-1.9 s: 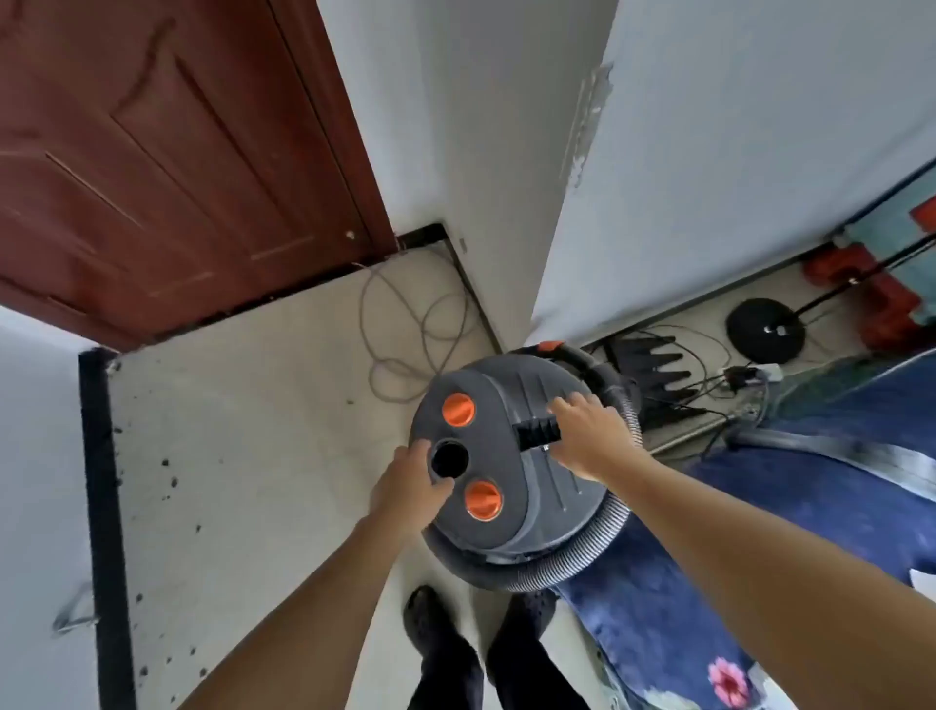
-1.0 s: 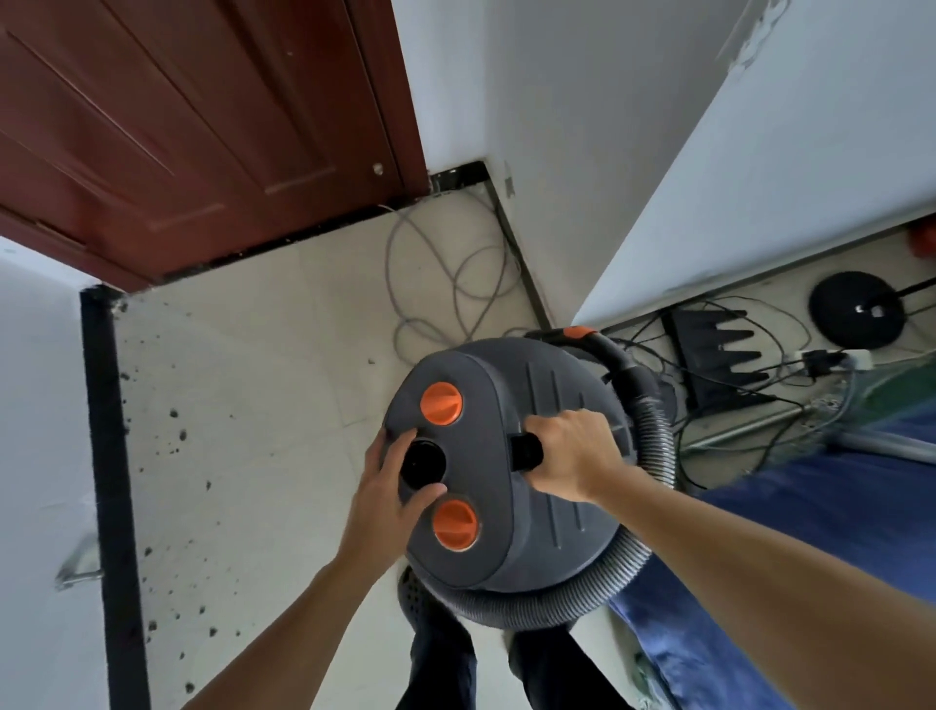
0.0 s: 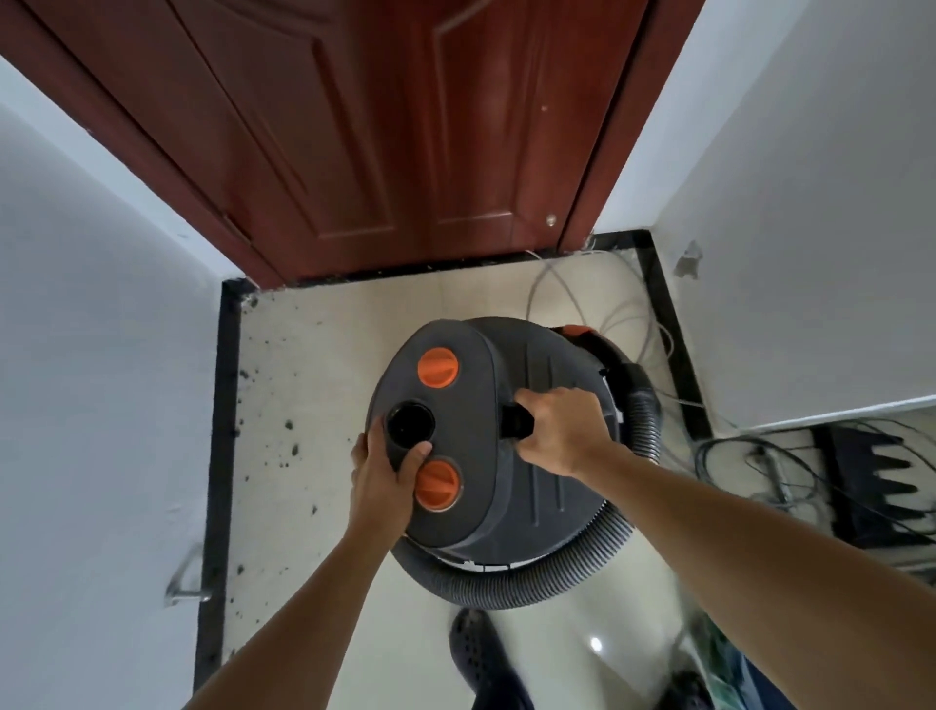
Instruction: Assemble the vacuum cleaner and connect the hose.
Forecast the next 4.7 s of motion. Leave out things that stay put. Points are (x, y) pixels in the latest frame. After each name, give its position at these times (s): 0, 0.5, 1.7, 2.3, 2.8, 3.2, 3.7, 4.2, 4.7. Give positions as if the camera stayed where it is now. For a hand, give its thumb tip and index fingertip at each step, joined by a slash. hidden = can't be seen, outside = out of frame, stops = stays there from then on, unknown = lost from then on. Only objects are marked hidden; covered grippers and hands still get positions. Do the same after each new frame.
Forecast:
gray canister vacuum cleaner with orange knobs: (494, 439) (426, 359) (395, 364) (349, 345) (349, 345) (349, 345) (379, 353) (396, 360) (427, 362)
ribbed vacuum hose with handle and brush nozzle: (641, 398) (562, 349) (519, 388) (502, 415) (502, 426) (470, 435) (484, 422) (479, 437) (311, 451)
black vacuum power cord: (699, 410) (699, 410) (699, 410) (699, 410) (651, 458) (594, 527) (518, 522) (509, 522) (509, 522)
left hand: (421, 440)/(383, 410) (360, 344)/(323, 340) (377, 317)/(376, 280) (576, 374)/(570, 376) (576, 450)/(541, 432) (530, 418)/(541, 373) (379, 343)/(376, 314) (336, 371)/(336, 319) (231, 229)/(271, 267)
right hand: (515, 434)/(518, 412) (456, 360)/(471, 336) (511, 358)/(532, 384) (615, 469)/(593, 484) (700, 420)/(673, 435) (610, 514)/(608, 519) (539, 425)/(523, 440) (489, 384)/(506, 380) (288, 405)/(307, 385)

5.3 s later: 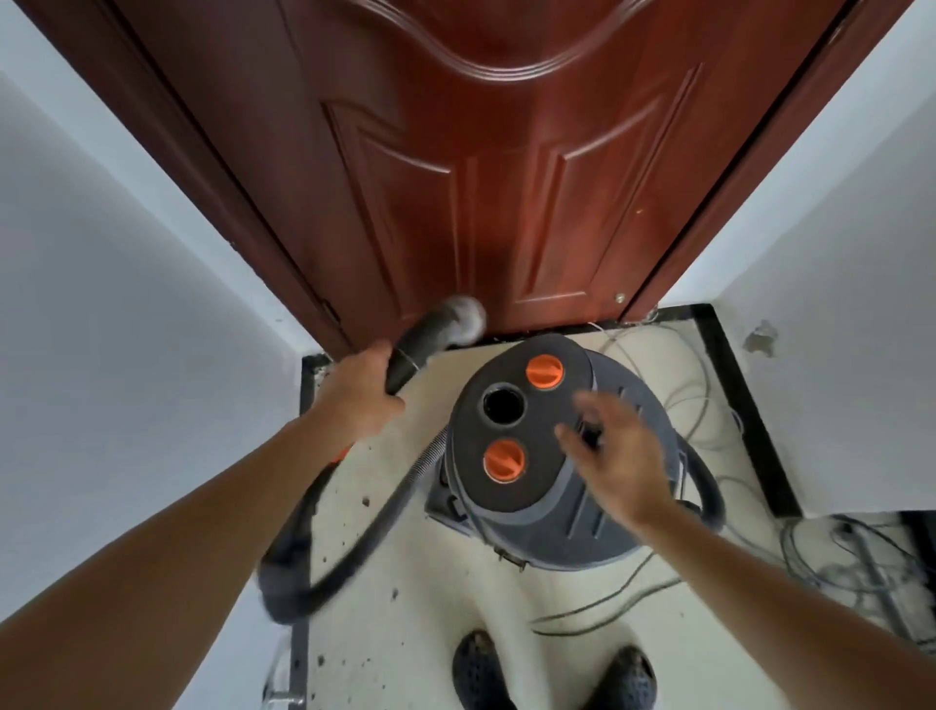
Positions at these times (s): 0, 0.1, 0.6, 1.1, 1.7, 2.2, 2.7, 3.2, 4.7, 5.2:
gray canister vacuum cleaner with orange knobs: (556, 457) (556, 457) (556, 457) (556, 457) (556, 457) (556, 457) (551, 473) (526, 453) (592, 683) (592, 683)
ribbed vacuum hose with handle and brush nozzle: (300, 527) (273, 436) (372, 283) (532, 220) (569, 465) outside outside outside outside outside
left hand: (399, 402)/(391, 372) (413, 396)/(425, 362) (351, 276)/(338, 284) (530, 316)/(521, 301) (493, 548)/(492, 528) outside outside outside outside outside
right hand: (554, 427)/(570, 396) (558, 387)/(579, 315) (564, 408)/(571, 358) (686, 393)/(727, 328) (734, 450)/(740, 425) outside (661, 555)/(659, 496) (556, 491)/(573, 495) (634, 687)/(646, 669) outside

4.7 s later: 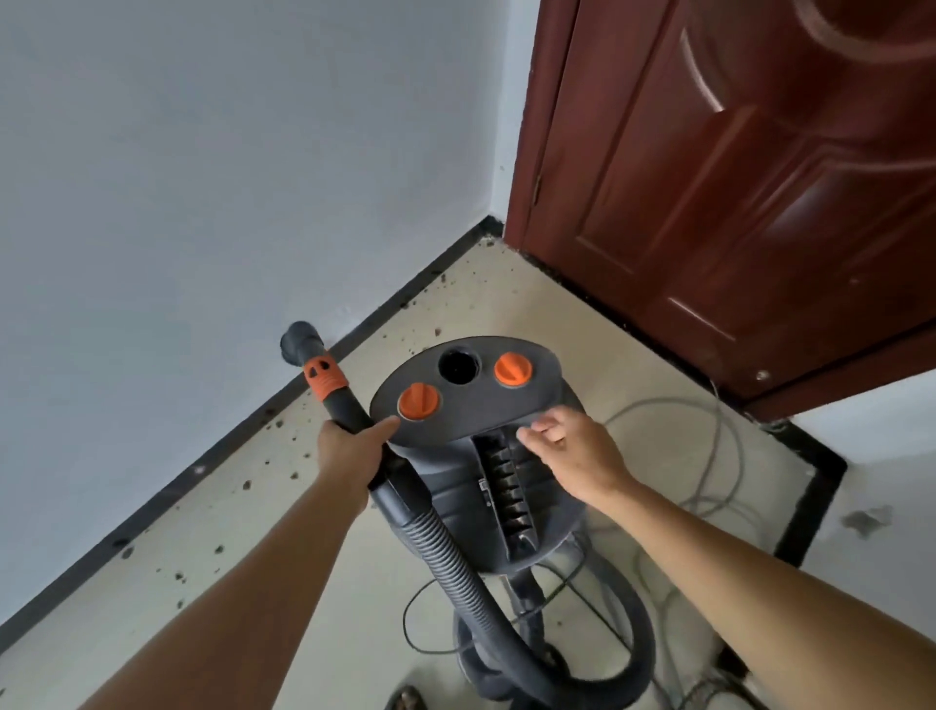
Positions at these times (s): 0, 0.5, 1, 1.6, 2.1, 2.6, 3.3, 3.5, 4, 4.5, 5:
ribbed vacuum hose with handle and brush nozzle: (404, 501) (415, 524) (402, 531) (402, 529) (402, 530) (403, 527) (402, 528) (399, 532) (398, 547) (395, 552) (522, 455)
left hand: (399, 417)/(370, 427) (405, 440)/(379, 447) (387, 465)/(370, 460) (392, 460)/(368, 455) (395, 460)/(370, 454) (396, 457)/(370, 454) (398, 459)/(371, 455) (390, 467)/(366, 458) (383, 490)/(362, 481) (364, 472)/(352, 480) (456, 380)/(436, 397)
right hand: (519, 431)/(535, 438) (419, 390)/(438, 398) (417, 391)/(433, 384) (415, 387)/(430, 398) (417, 398)/(410, 404) (506, 359)/(538, 369) (515, 360)/(527, 375) (468, 356)/(492, 366) (408, 400)/(411, 383) (419, 399)/(428, 376) (636, 593)/(618, 568)

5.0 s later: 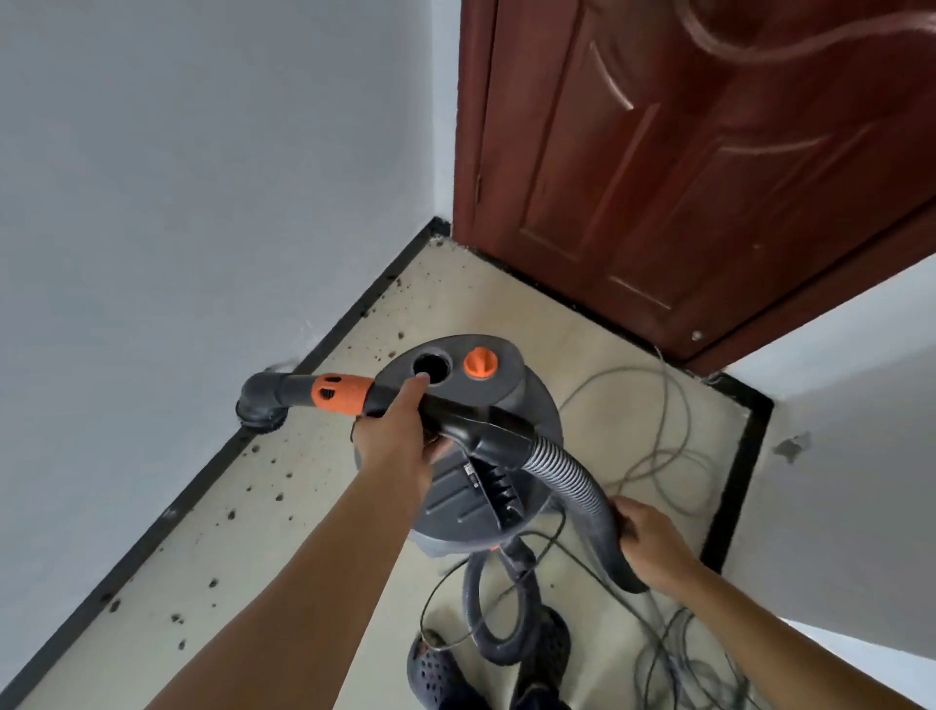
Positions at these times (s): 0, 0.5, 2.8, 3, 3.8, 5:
gray canister vacuum cleaner with orange knobs: (465, 454) (465, 454) (458, 450) (461, 482) (534, 576) outside
ribbed vacuum hose with handle and brush nozzle: (500, 438) (600, 306) hidden (273, 306) (314, 436) outside
left hand: (437, 382)/(420, 398) (529, 269)/(524, 287) unknown
right hand: (610, 537)/(593, 519) (708, 400)/(709, 366) (475, 474)/(492, 445) (505, 508)/(505, 469) (578, 520)/(580, 536) (511, 618)/(540, 583)

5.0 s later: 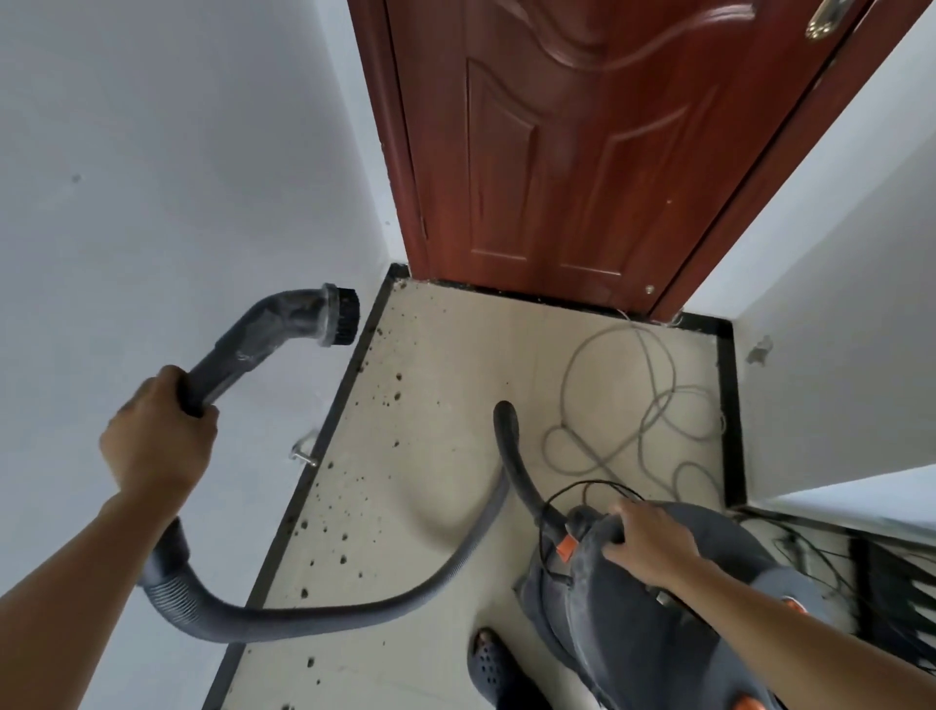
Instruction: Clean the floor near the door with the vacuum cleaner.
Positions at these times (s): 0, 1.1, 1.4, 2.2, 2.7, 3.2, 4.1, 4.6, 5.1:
gray canister vacuum cleaner with orange knobs: (665, 615) (506, 389) hidden hidden hidden hidden hidden hidden hidden
ribbed vacuum hose with handle and brush nozzle: (164, 556) (137, 300) (141, 252) (294, 173) (344, 214) (395, 222) (477, 348) (442, 367) (420, 350)
left hand: (202, 407)/(187, 403) (198, 309)/(173, 297) (209, 272)/(176, 266) (303, 242)/(303, 231) (339, 277)/(325, 272) (430, 283)/(426, 284) (464, 396)/(450, 392) (447, 382)/(442, 374) (426, 365)/(419, 359)
right hand: (601, 544)/(611, 512) (232, 47)/(281, 63) outside/(275, 3) (317, 54)/(307, 48) (330, 120)/(342, 122) (352, 136)/(362, 135) (473, 312)/(476, 315) (446, 321)/(451, 326) (421, 302)/(424, 307)

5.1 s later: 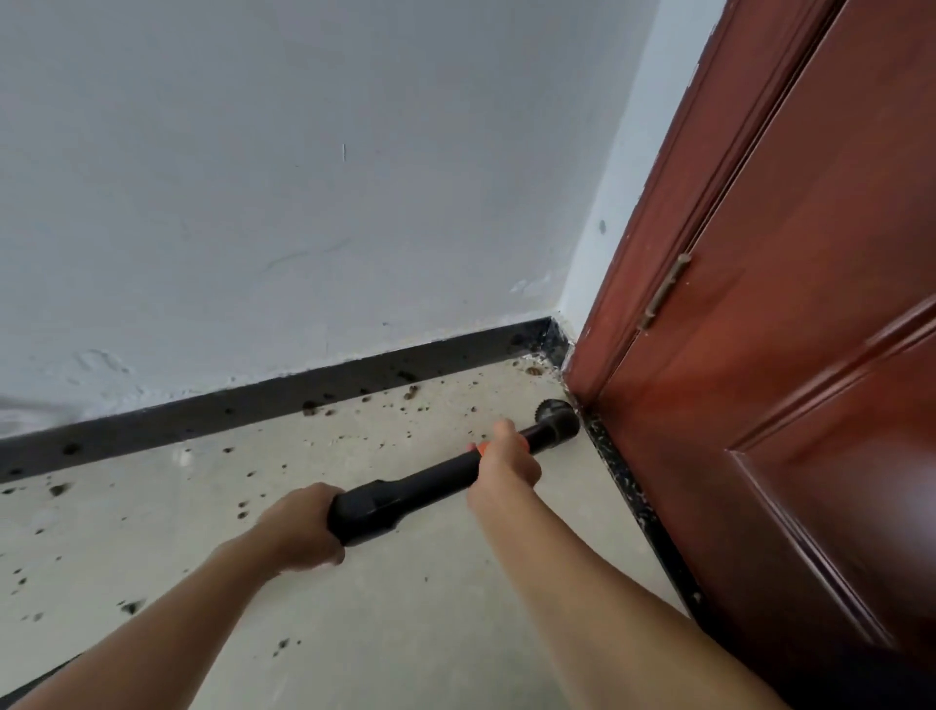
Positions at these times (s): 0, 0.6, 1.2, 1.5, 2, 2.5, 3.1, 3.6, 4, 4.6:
ribbed vacuum hose with handle and brush nozzle: (369, 511) (395, 490) (376, 486) (380, 466) (335, 522) (340, 543) (388, 510) (329, 556) (352, 585) (246, 640)
left hand: (337, 554)/(352, 521) (371, 542)/(370, 509) (339, 533)/(355, 503) (344, 494)/(353, 470) (287, 591)/(300, 550) (275, 599)/(292, 565) (337, 586)/(342, 557) (268, 633)/(278, 592) (279, 649)/(291, 610) (188, 671)/(214, 656)
right hand: (492, 426)/(493, 442) (494, 398)/(496, 404) (478, 391)/(483, 399) (496, 395)/(501, 402) (432, 406)/(439, 416) (471, 470)/(480, 477) (462, 403)/(468, 412) (429, 433)/(431, 450) (473, 498)/(474, 514) (404, 541)/(400, 562)

